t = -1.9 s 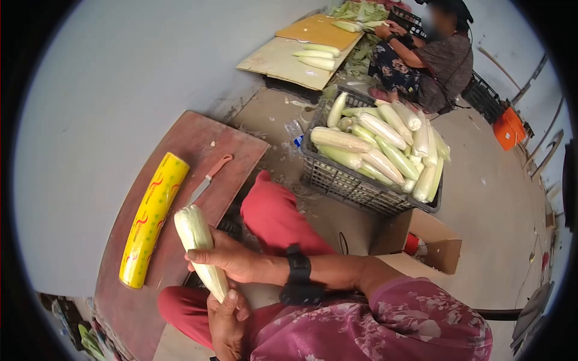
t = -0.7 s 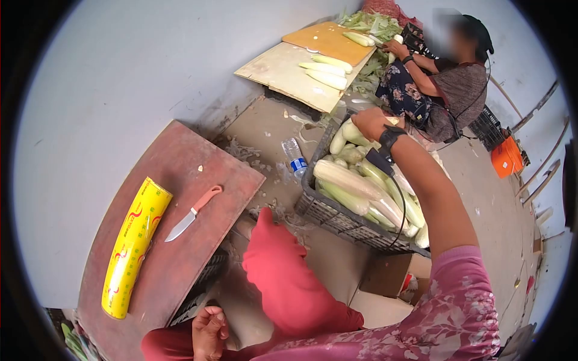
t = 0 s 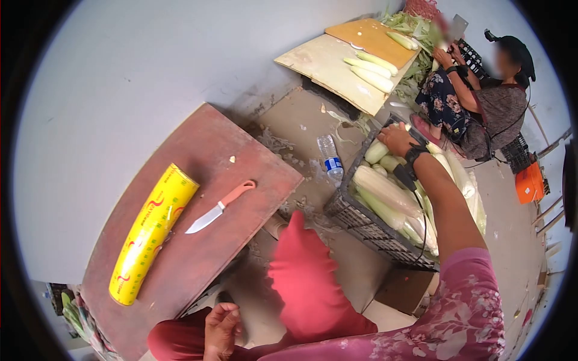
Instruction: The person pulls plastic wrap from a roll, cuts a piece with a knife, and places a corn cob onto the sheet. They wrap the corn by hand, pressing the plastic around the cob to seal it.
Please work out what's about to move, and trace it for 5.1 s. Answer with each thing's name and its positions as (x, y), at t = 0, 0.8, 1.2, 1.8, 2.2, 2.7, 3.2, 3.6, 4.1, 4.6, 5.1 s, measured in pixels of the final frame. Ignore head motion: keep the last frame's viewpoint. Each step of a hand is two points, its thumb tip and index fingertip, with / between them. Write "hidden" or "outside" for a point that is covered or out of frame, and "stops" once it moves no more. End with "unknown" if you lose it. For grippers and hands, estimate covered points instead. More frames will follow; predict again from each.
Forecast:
yellow roll of plastic wrap: (152, 232) (152, 232) (152, 232) (151, 236) (148, 230) (142, 228) (145, 237) (143, 244) stops
left hand: (237, 310)/(235, 308) (185, 309)/(175, 297) (164, 286)/(162, 282) (150, 266)/(152, 262) (148, 254)/(151, 251) (148, 255)/(149, 252) (159, 243)/(162, 240) (156, 242)/(160, 240) (154, 241)/(157, 240) (157, 247)/(160, 247) (156, 245)/(157, 244)
right hand: (389, 143)/(382, 140) (254, 213)/(238, 198) (166, 240)/(173, 232) (156, 231)/(167, 233) (162, 235)/(165, 234) (164, 212)/(136, 188) (169, 223)/(143, 202) (166, 233)/(141, 214) (159, 226)/(142, 213) (160, 234)/(144, 226) (152, 229)/(148, 228)

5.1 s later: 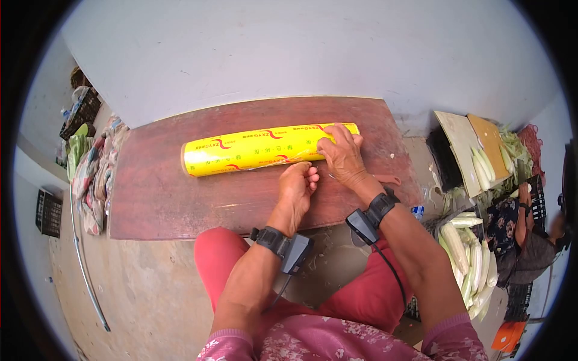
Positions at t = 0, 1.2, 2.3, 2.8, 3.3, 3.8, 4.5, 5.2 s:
left hand: (307, 163)/(309, 163) (309, 162)/(312, 162) (319, 165)/(322, 165) (316, 164)/(319, 165) (318, 169)/(320, 171) (318, 173)/(320, 174) (320, 171)/(326, 170) (320, 174)/(326, 174)
right hand: (324, 149)/(323, 145) (332, 147)/(327, 137) (342, 153)/(336, 139) (344, 155)/(338, 140) (344, 156)/(339, 141) (329, 175)/(327, 172) (326, 180)/(328, 178) (345, 172)/(344, 171)

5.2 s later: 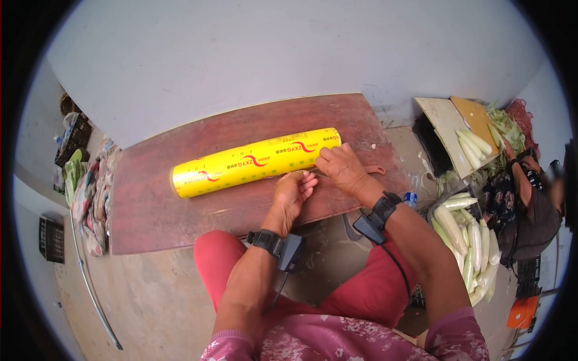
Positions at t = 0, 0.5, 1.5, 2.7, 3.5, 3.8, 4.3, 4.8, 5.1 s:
yellow roll of plastic wrap: (256, 161) (258, 159) (256, 153) (258, 149) (257, 149) (258, 149) (258, 148) (261, 149) (263, 150)
left hand: (302, 172)/(308, 172) (300, 170)/(306, 167) (297, 165)/(302, 162) (265, 161)/(267, 164) (268, 164)/(271, 164) (270, 158)/(273, 159) (276, 164)/(280, 164) (281, 159)/(288, 160) (275, 153)/(286, 165)
right hand: (324, 167)/(324, 166) (331, 171)/(329, 169) (323, 159)/(326, 156) (326, 157)/(329, 156) (327, 156)/(330, 156) (327, 158)/(331, 158) (326, 153)/(329, 153) (327, 169)/(330, 168) (333, 175)/(335, 175)

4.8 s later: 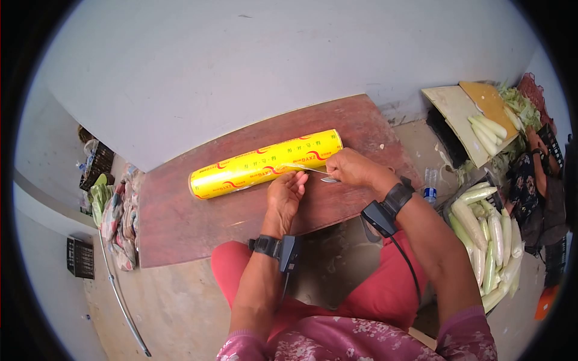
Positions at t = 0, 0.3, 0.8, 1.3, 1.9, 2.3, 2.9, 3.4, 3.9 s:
left hand: (288, 170)/(295, 170) (282, 165)/(294, 174) (296, 171)/(301, 171) (299, 185)/(301, 182) (294, 184)/(293, 179) (293, 179)/(292, 176) (285, 181)/(281, 183) stops
right hand: (332, 175)/(334, 174) (337, 180)/(340, 180) (340, 180)/(344, 181) (336, 174)/(338, 175) stops

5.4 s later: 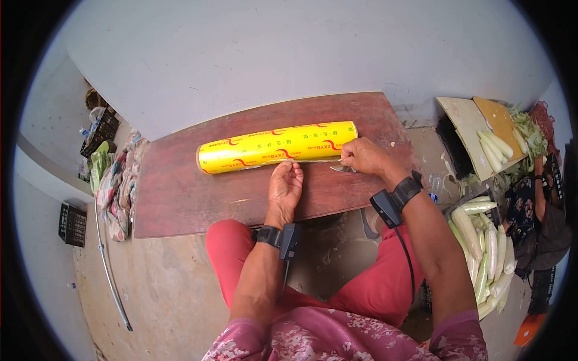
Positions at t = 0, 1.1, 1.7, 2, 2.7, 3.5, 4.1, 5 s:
left hand: (289, 162)/(287, 160) (290, 167)/(290, 164) (291, 165)/(291, 162) (291, 165)/(291, 161) (289, 161)/(288, 161) (295, 158)/(296, 158) (296, 157)/(294, 158) (290, 148)/(290, 149)
right hand: (348, 161)/(349, 162) (348, 159)/(348, 160) (347, 160)/(349, 160) (346, 160)/(349, 160) (343, 159)/(347, 159) (345, 159)/(348, 159) (344, 157)/(347, 157) (341, 142)/(344, 143)

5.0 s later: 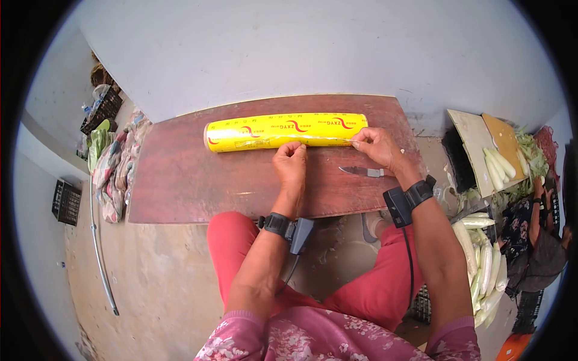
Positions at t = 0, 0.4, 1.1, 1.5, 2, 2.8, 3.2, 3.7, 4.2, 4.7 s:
left hand: (302, 144)/(301, 145) (287, 145)/(298, 150) (286, 167)/(290, 166) (289, 167)/(293, 167) (301, 165)/(302, 164) (299, 167)/(303, 167) (298, 165)/(300, 163) stops
right hand: (354, 144)/(357, 145) (357, 164)/(357, 162) (356, 174)/(359, 171) (357, 176)/(361, 173) (358, 171)/(360, 170) (361, 168)/(361, 168) stops

